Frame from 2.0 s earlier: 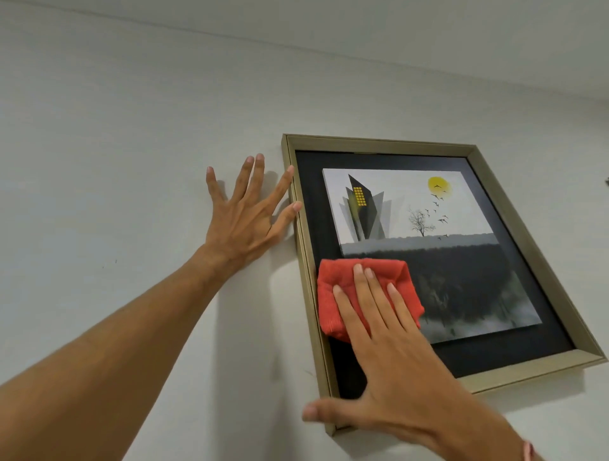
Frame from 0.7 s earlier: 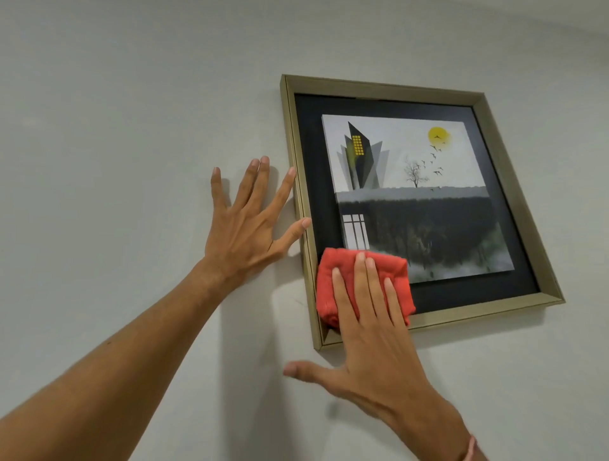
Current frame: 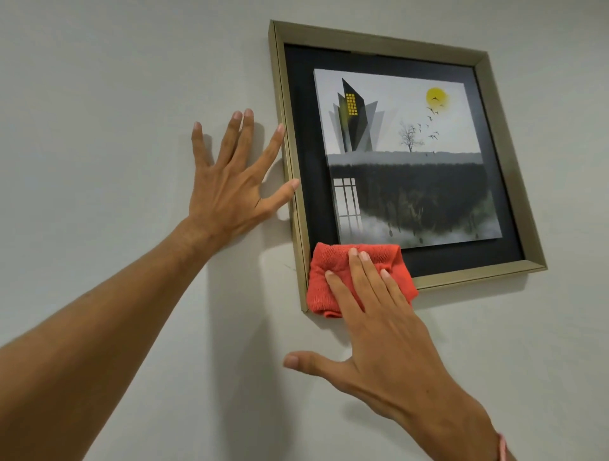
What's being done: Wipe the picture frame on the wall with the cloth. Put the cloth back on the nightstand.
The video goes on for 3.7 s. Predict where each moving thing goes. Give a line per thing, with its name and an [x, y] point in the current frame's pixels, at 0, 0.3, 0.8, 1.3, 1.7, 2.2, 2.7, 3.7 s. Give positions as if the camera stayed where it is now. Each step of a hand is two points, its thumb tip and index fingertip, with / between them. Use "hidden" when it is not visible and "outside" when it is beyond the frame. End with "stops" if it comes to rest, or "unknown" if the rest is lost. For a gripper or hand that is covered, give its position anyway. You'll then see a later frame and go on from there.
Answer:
folded red cloth: [360, 279] [400, 278] [361, 282] [438, 278] [348, 279] [247, 407] outside hidden
left hand: [294, 181]/[277, 121] [295, 181]/[277, 121] [296, 181]/[279, 121] [295, 182]/[278, 121] [291, 180]/[276, 125] [171, 362]/[232, 358] outside unknown
right hand: [294, 363]/[333, 261] [357, 326]/[382, 261] [282, 351]/[336, 263] [382, 319]/[406, 268] [340, 297]/[322, 280] [273, 323]/[259, 302] outside unknown

